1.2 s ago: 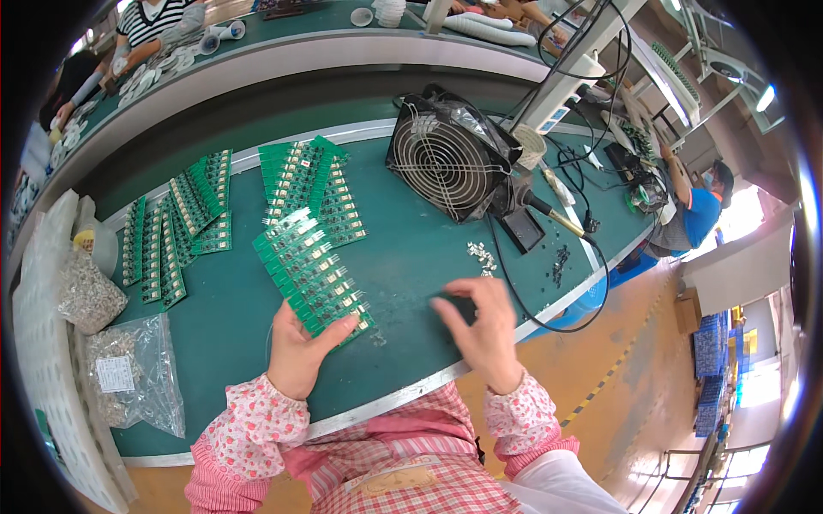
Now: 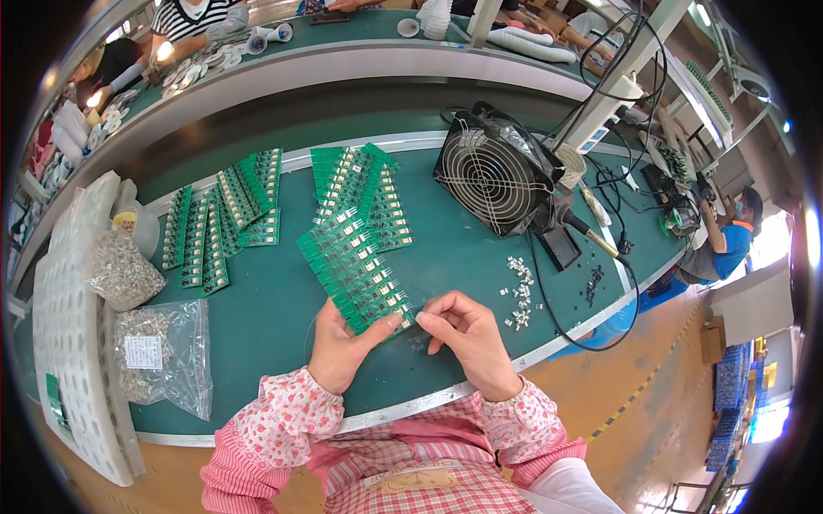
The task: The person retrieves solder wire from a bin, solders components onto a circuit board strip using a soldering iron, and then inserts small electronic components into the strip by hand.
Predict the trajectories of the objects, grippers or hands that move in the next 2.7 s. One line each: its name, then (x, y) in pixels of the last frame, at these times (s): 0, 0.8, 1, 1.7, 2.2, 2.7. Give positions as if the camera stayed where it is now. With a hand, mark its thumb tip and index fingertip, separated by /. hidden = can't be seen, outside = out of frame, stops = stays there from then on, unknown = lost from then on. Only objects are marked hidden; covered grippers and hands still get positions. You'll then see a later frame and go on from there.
green circuit board strip: (356, 274) (357, 276) (356, 279) (393, 318) (395, 349) (404, 360)
left hand: (396, 320)/(380, 287) (399, 323)/(386, 294) (401, 323)/(387, 294) (333, 340)/(318, 285) (323, 358)/(335, 347) (332, 377)/(343, 367)
right hand: (422, 318)/(425, 318) (417, 317)/(422, 319) (417, 317)/(423, 314) (454, 339)/(455, 328) (463, 353)/(456, 342) (467, 369)/(465, 354)

